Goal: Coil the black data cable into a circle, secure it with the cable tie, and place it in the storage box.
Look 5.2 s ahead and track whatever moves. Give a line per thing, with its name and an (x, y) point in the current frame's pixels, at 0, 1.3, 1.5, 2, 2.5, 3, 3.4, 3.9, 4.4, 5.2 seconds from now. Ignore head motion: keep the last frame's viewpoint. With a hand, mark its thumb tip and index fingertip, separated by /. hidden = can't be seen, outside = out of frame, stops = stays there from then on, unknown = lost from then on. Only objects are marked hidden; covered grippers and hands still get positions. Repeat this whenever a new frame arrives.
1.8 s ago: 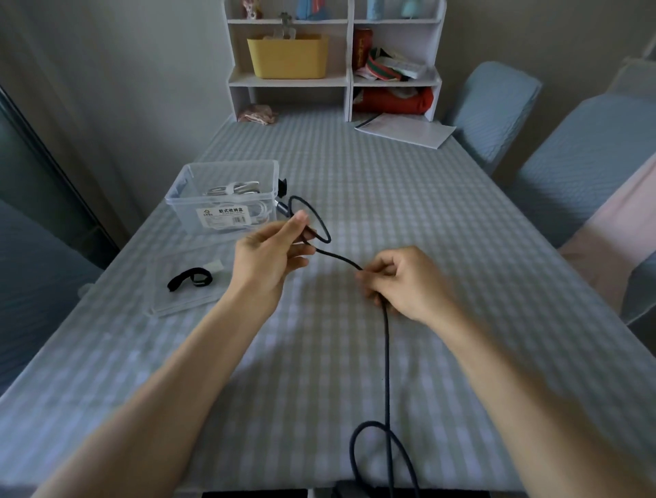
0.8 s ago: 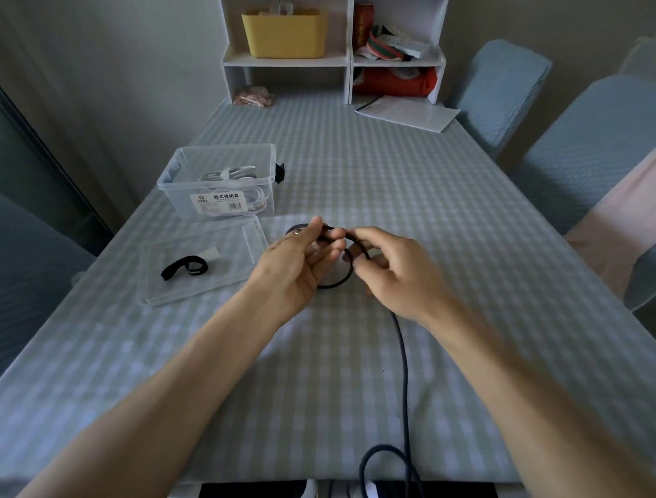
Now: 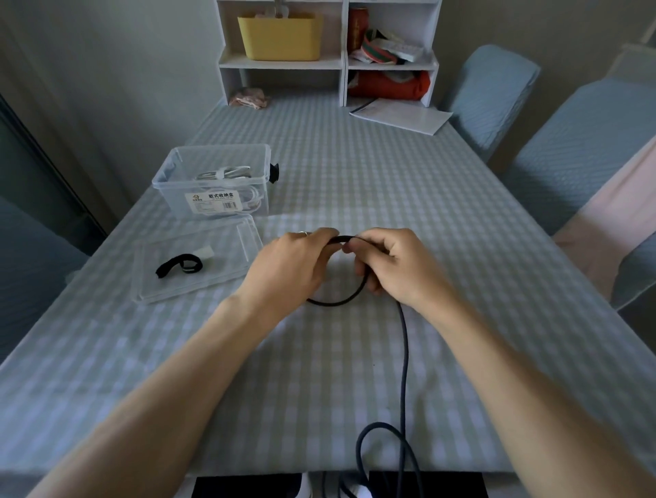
black data cable: (362, 284) (356, 284) (343, 256) (341, 238) (346, 254) (351, 261) (321, 252) (326, 253) (326, 248) (337, 248)
left hand: (336, 241)/(335, 236) (336, 224)/(335, 249) (313, 213)/(319, 237) (298, 211)/(319, 226) (305, 222)/(327, 227) (318, 216)/(317, 239) (286, 201)/(284, 224) (280, 224)/(275, 230) (275, 221)/(287, 235) (324, 221)/(326, 244)
right hand: (354, 238)/(346, 257) (349, 235)/(333, 252) (340, 261)/(333, 268) (346, 255)/(342, 271) (346, 231)/(338, 253) (340, 230)/(333, 250) (321, 286)/(321, 268) (314, 276)/(318, 250) (334, 239)/(331, 242) (344, 252)/(341, 271)

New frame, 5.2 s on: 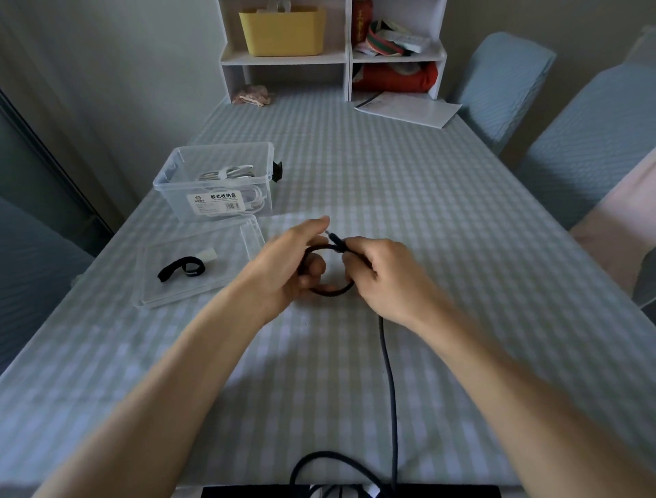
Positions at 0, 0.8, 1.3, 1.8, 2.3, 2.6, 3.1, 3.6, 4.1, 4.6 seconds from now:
black data cable: (343, 249) (363, 265) (344, 250) (344, 255) (326, 256) (328, 254) (360, 277) (364, 276) (348, 297) (377, 262)
left hand: (328, 221)/(331, 245) (328, 226)/(331, 223) (303, 212)/(314, 203) (314, 211)/(333, 221) (284, 213)/(294, 210) (286, 218)/(297, 210) (334, 231)/(342, 247) (344, 225)/(353, 230) (321, 225)/(319, 230) (312, 223)/(311, 231)
right hand: (350, 253)/(347, 273) (354, 238)/(344, 245) (349, 258)/(340, 260) (350, 238)/(339, 242) (340, 289)/(348, 314) (355, 260)/(352, 270) (374, 208)/(361, 215) (352, 241)/(345, 258) (347, 325)/(346, 319) (368, 241)/(366, 252)

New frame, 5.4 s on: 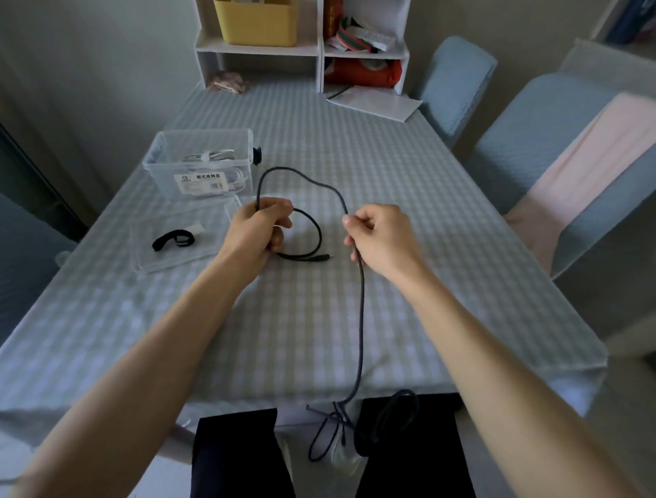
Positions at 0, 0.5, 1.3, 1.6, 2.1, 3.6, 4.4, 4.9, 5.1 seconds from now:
black data cable: (356, 249) (318, 233) (327, 233) (310, 223) (305, 225) (320, 232) (316, 245) (291, 208) (294, 214)
left hand: (288, 208)/(290, 209) (282, 207)/(290, 201) (279, 198)/(291, 198) (263, 191)/(272, 195) (256, 189)/(263, 187) (275, 191)/(281, 185) (291, 196)/(292, 214) (251, 183)/(241, 191) (249, 193)/(246, 200)
right hand: (348, 217)/(350, 236) (321, 230)/(320, 201) (315, 207)/(305, 216) (305, 229)/(296, 228) (313, 219)/(306, 224) (312, 240)/(296, 197) (304, 217)/(297, 227) (318, 229)/(309, 232) (299, 224)/(297, 236)

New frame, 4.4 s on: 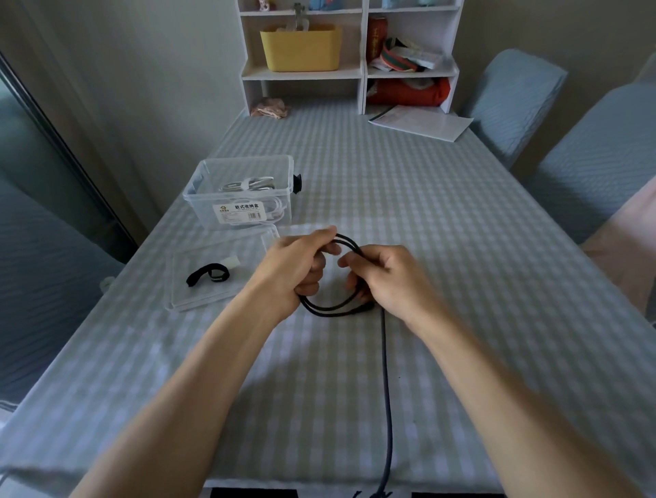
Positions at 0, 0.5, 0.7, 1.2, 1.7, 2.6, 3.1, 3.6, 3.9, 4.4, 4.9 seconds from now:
black data cable: (360, 287) (332, 245) (335, 251) (367, 265) (364, 282) (370, 279) (373, 294) (380, 315) (364, 293) (365, 280) (372, 297)
left hand: (332, 231)/(334, 251) (289, 216)/(279, 227) (287, 226)/(283, 236) (316, 230)/(313, 246) (327, 225)/(313, 249) (330, 226)/(310, 247) (344, 230)/(325, 256) (357, 234)/(345, 261) (328, 222)/(308, 243) (340, 216)/(318, 238) (358, 227)/(333, 244)
right hand: (347, 255)/(338, 266) (361, 267)/(352, 272) (341, 263)/(338, 276) (362, 244)/(349, 234) (360, 249)/(345, 236) (357, 254)/(339, 267) (358, 243)/(350, 261) (359, 239)/(359, 268) (365, 234)/(359, 251) (356, 244)/(348, 258) (351, 258)/(346, 263)

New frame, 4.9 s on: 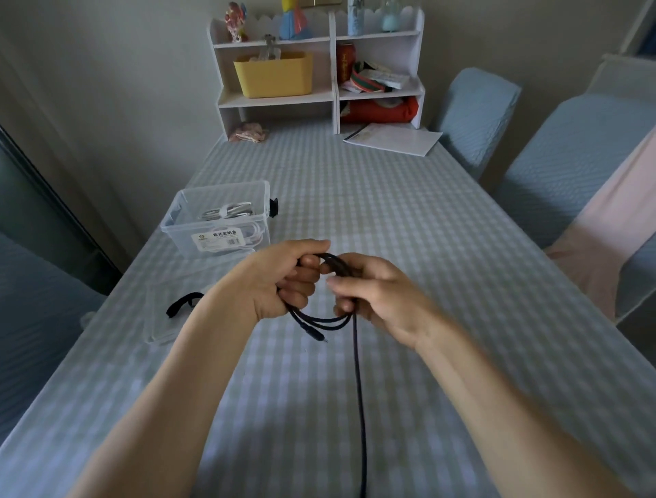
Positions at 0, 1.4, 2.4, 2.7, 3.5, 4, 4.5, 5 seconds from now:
black data cable: (348, 313) (321, 271) (321, 278) (351, 248) (380, 212) (375, 215) (354, 249) (340, 279)
left hand: (332, 246)/(307, 265) (262, 237)/(258, 249) (245, 222)/(253, 243) (278, 224)/(280, 254) (330, 205)/(329, 226) (302, 218)/(308, 238) (340, 215)/(341, 230) (306, 236)/(320, 238)
right hand: (326, 277)/(321, 282) (340, 318)/(341, 321) (371, 298)/(369, 312) (386, 284)/(374, 286) (429, 231)/(419, 235) (480, 223)/(467, 213) (378, 244)/(362, 231) (385, 250)/(373, 220)

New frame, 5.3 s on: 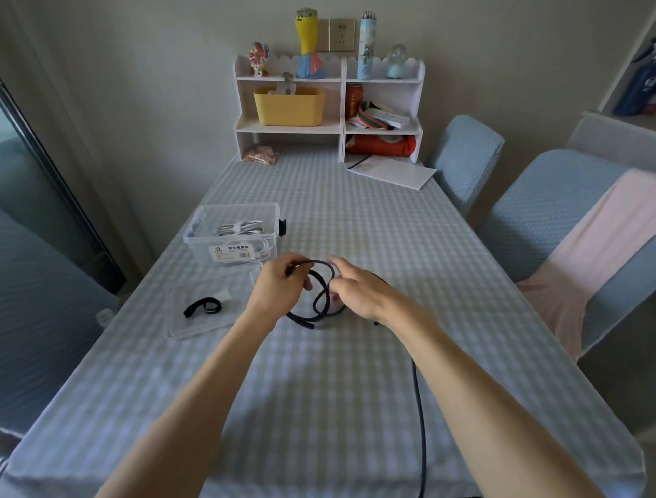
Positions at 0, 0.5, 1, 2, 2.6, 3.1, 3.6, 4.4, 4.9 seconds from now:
black data cable: (326, 298) (331, 299) (312, 309) (318, 264) (341, 297) (336, 322) (344, 331) (324, 313) (326, 326)
left hand: (307, 264)/(314, 267) (295, 259)/(297, 267) (289, 263)/(281, 268) (283, 241)/(269, 247) (311, 257)/(306, 262) (321, 264)/(318, 270) (339, 270)/(335, 280) (317, 255)/(316, 262) (326, 268)/(332, 277)
right hand: (327, 279)/(318, 262) (329, 273)/(320, 287) (331, 260)/(329, 277) (327, 294)/(314, 288) (351, 252)/(336, 263) (345, 267)/(319, 279) (350, 263)/(325, 277) (337, 274)/(327, 291) (336, 276)/(332, 297)

